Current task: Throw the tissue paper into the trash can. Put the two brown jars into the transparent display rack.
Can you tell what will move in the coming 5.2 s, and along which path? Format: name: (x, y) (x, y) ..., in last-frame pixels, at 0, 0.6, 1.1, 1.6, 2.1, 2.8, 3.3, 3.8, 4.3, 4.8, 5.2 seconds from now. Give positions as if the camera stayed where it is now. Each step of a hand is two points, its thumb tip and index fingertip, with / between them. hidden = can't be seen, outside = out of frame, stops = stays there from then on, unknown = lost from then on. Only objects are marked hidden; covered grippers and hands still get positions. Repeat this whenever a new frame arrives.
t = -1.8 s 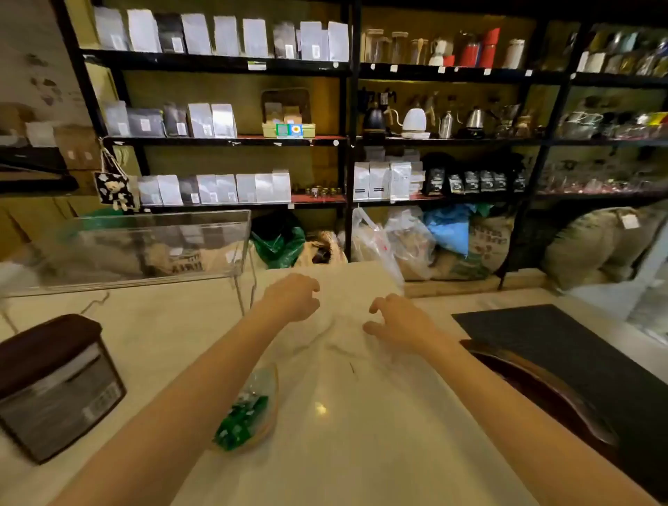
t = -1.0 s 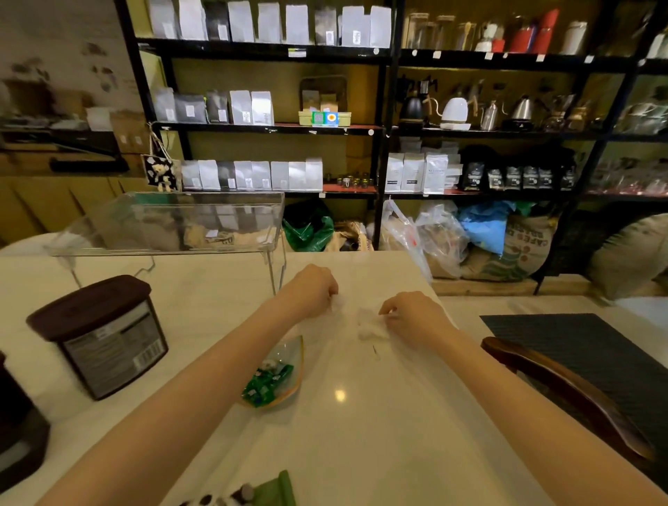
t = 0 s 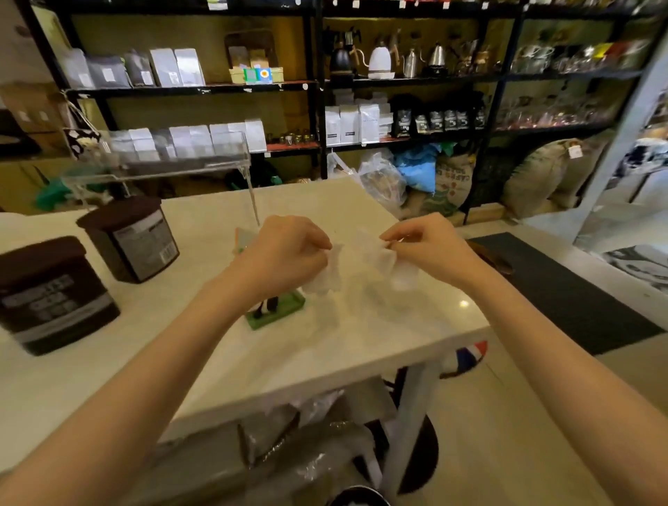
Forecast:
small crumpled white tissue: (325, 273) outside outside outside hidden hidden hidden hidden hidden hidden hidden
larger crumpled white tissue: (392, 264) outside outside outside hidden hidden hidden hidden hidden hidden hidden
brown Hershey's cocoa jar: (50, 295) (50, 295) (50, 295) (50, 295) (50, 295) (50, 295) (50, 295) (67, 296) (62, 295) (25, 144) (94, 130)
left hand: (322, 248)/(333, 240) outside/(380, 488) outside outside outside (294, 414)/(281, 386) (73, 298)/(46, 254) (48, 322)/(4, 273) (24, 323)/(17, 268) (1, 137)/outside (99, 127)/(63, 114)
right hand: (385, 242)/(371, 235) (431, 489)/(427, 503) outside outside outside (354, 455)/(340, 421) (145, 296)/(142, 277) (85, 292)/(85, 268) (88, 277)/(90, 272) (70, 115)/(44, 104) (117, 93)/(103, 104)

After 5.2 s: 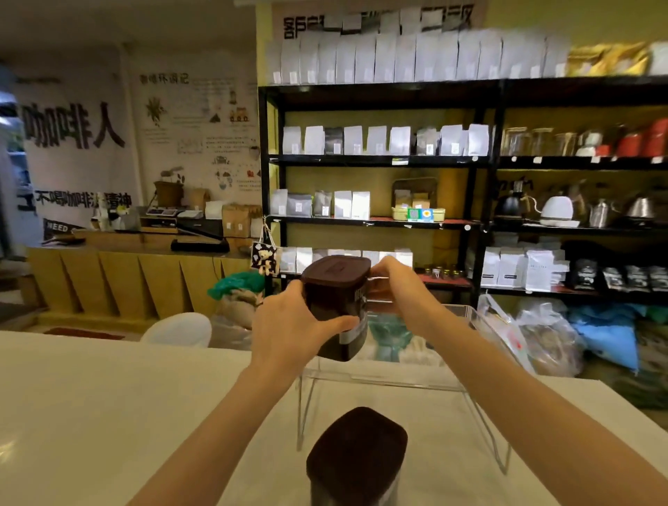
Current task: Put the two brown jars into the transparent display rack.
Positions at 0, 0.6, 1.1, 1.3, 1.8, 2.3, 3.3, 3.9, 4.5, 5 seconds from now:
brown Hershey's cocoa jar: (337, 307) (331, 299) (331, 297) (331, 295) (332, 293) (329, 289) stops
brown Hershey's cocoa jar: (357, 461) (357, 461) (357, 461) (357, 461) (357, 461) (357, 461) (355, 492) (373, 441) (378, 316) (378, 316)
left hand: (357, 316)/(317, 290) (349, 307)/(313, 292) (349, 303)/(317, 288) (350, 301)/(317, 288) (349, 306)/(316, 293) (320, 312)/(320, 290) outside/(347, 480) (368, 496)/(365, 415) (381, 329)/(376, 298) (383, 326)/(374, 297)
right hand: (373, 271)/(355, 279) (346, 264)/(346, 272) (352, 262)/(345, 270) (354, 264)/(346, 270) (356, 274)/(344, 282) (386, 350)/(376, 329) outside/(383, 451) (402, 467)/(385, 382) (395, 311)/(392, 284) (398, 312)/(393, 291)

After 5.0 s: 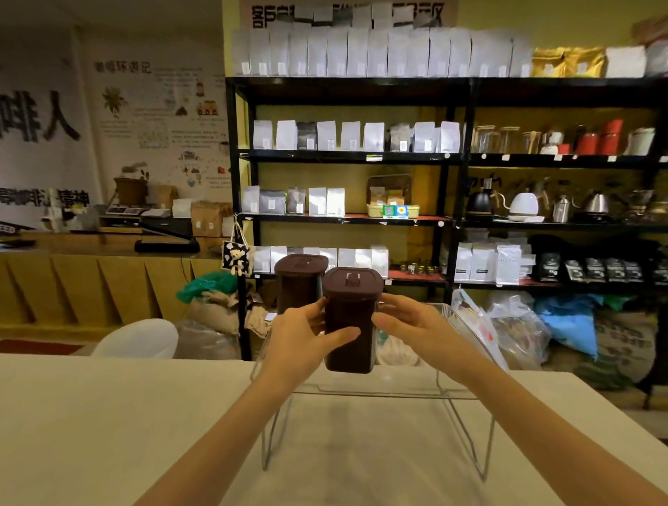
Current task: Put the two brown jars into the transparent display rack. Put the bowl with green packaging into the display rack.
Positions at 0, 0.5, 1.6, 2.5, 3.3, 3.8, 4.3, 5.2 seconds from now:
brown Hershey's cocoa jar: (351, 319) (352, 307) (350, 296) stops
bowl with green packets: outside outside outside outside outside (495, 386) (446, 352) (428, 318)
left hand: (356, 330)/(346, 298) (357, 310)/(344, 294) (360, 301)/(334, 314) outside/(535, 496) outside (514, 449)/(481, 348) (450, 384)/(445, 348) (432, 334)/(426, 315)
right hand: (372, 314)/(367, 291) (371, 305)/(371, 298) (368, 339)/(369, 311) outside outside (550, 440)/(549, 390) (482, 374)/(468, 335) (451, 328)/(448, 301)

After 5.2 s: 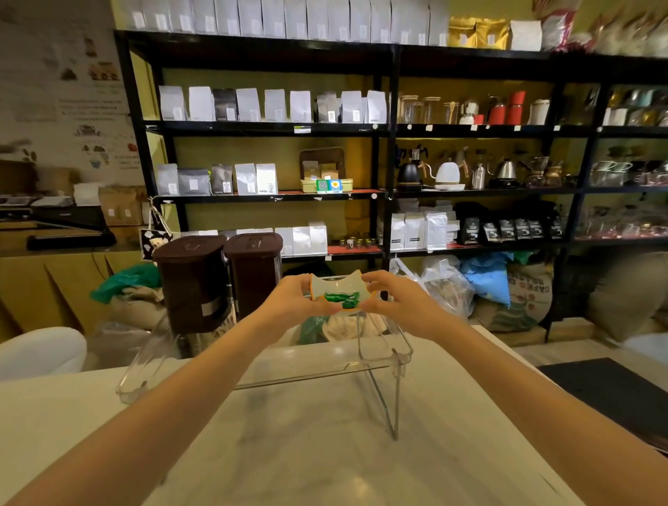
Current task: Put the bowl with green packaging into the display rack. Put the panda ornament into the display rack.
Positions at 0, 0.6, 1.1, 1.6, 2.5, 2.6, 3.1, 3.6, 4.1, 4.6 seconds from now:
panda ornament on green base: outside outside outside outside outside outside outside outside (356, 312) (345, 309)
left hand: (341, 308)/(338, 289) (337, 300)/(322, 279) (335, 297)/(326, 285) (349, 303)/(340, 292) unknown
right hand: (361, 300)/(359, 272) (353, 295)/(357, 272) (356, 306)/(358, 276) (427, 353)/(419, 317) outside outside outside outside (383, 342)/(381, 301) (363, 327)/(364, 300)

